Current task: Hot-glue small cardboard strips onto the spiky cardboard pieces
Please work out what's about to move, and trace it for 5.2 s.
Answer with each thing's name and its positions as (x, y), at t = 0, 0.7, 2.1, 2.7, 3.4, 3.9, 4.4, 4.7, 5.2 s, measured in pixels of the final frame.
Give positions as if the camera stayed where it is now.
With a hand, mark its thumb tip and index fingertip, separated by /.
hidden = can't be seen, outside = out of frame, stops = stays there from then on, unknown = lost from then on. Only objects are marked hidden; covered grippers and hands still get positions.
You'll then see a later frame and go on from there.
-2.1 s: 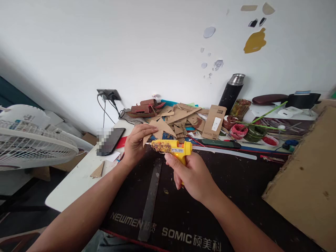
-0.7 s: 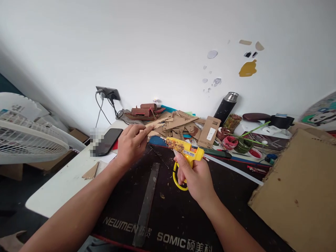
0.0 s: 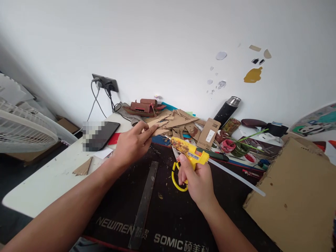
right hand: (181, 153)/(180, 172) (183, 151)/(185, 178) (185, 150)/(185, 176) (185, 150)/(186, 176) (186, 150)/(187, 177) (185, 149)/(186, 179) (185, 150)/(186, 174) stops

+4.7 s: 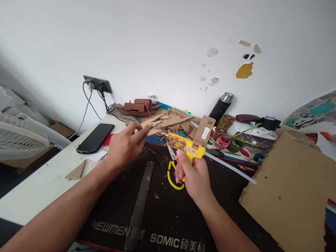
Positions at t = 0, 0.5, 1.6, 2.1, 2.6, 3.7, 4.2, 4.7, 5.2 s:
right hand: (177, 147)/(180, 172) (177, 148)/(180, 173) (177, 148)/(179, 171) (177, 147)/(178, 171) (178, 147)/(180, 173) (177, 146)/(181, 172) (177, 146)/(182, 177) stops

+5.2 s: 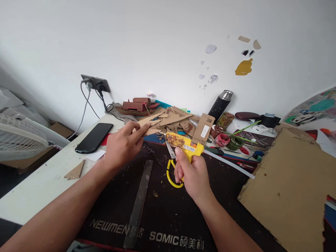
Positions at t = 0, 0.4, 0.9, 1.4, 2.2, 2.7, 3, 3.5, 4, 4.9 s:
yellow hot glue gun: (187, 147) (187, 147) (187, 147) (186, 147) (192, 145) (191, 145) (189, 146) (193, 144) (196, 143) (194, 145)
spiky cardboard cutout: (148, 123) (148, 123) (147, 123) (147, 122) (130, 119) (146, 125) (147, 126) (160, 129) (163, 128) (160, 130)
left hand: (141, 133)/(149, 123) (141, 133)/(149, 123) (141, 132)/(148, 122) (141, 132)/(148, 123) (120, 113)/(117, 110) (137, 122)/(132, 121) (139, 123)/(136, 121) (129, 114)/(144, 123) (127, 113)/(133, 118) (130, 117)/(127, 130)
right hand: (175, 145)/(181, 176) (176, 145)/(182, 175) (175, 145)/(181, 174) (176, 146)/(175, 166) (182, 144)/(175, 157) (185, 142)/(175, 152) (179, 145)/(171, 152) (179, 143)/(178, 145) (183, 141)/(184, 138) (179, 143)/(179, 144)

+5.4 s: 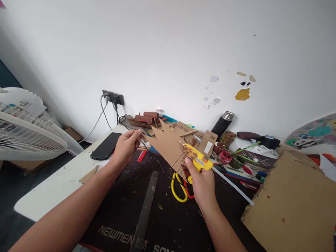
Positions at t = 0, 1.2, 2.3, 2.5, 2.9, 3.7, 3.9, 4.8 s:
yellow hot glue gun: (198, 160) (193, 160) (192, 161) (191, 161) (192, 161) (192, 159) (187, 161) (196, 160)
spiky cardboard cutout: (168, 144) (166, 148) (165, 149) (165, 149) (165, 149) (167, 147) (165, 143) (161, 135)
left hand: (144, 129)/(140, 139) (141, 132)/(142, 131) (141, 132)/(140, 133) (142, 132)/(141, 133) (142, 132)/(141, 132) (165, 151)/(163, 153) (160, 145)/(160, 147) (151, 140)/(154, 139)
right hand: (185, 157)/(184, 159) (183, 157)/(184, 159) (182, 158)/(182, 161) (182, 158)/(182, 161) (182, 158)/(182, 161) (181, 157)/(180, 158) (176, 160)/(175, 162) (189, 158)/(181, 166)

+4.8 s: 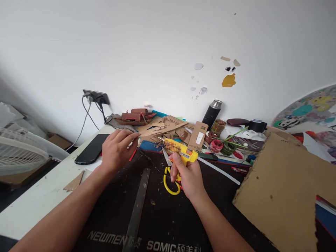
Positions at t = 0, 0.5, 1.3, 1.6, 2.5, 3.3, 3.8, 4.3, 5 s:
yellow hot glue gun: (183, 153) (187, 151) (188, 151) (192, 150) (182, 158) stops
spiky cardboard cutout: (149, 132) (149, 131) (150, 132) (136, 125) (158, 141) stops
left hand: (137, 138)/(141, 137) (135, 138)/(139, 134) (135, 137)/(140, 134) (130, 131)/(128, 130) (146, 141)/(149, 140) (130, 126)/(132, 135) (132, 130)/(125, 139) (131, 130)/(123, 138) (127, 126)/(122, 137)
right hand: (174, 151)/(169, 160) (178, 149)/(176, 163) (180, 148)/(177, 164) (184, 146)/(178, 159) (170, 152)/(173, 166) (174, 148)/(178, 161) stops

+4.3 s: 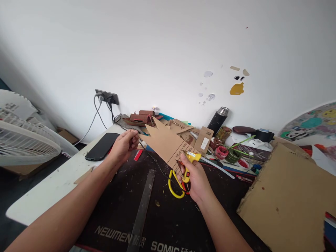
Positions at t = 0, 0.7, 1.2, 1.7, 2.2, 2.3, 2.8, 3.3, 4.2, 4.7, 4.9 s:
left hand: (141, 131)/(132, 138) (137, 127)/(131, 137) (140, 128)/(134, 140) (139, 130)/(132, 139) (134, 126)/(125, 138) (132, 125)/(122, 139) (138, 130)/(141, 128) (138, 131)/(137, 132) (144, 133)/(142, 136) (150, 142)/(149, 139) (149, 139)/(149, 139)
right hand: (183, 150)/(183, 167) (182, 151)/(184, 167) (183, 151)/(183, 165) (184, 151)/(182, 165) (184, 151)/(184, 165) (183, 151)/(185, 165) (183, 150)/(188, 168) (180, 152)/(184, 166) (185, 150)/(186, 159) (184, 151)/(185, 161) (185, 151)/(187, 162)

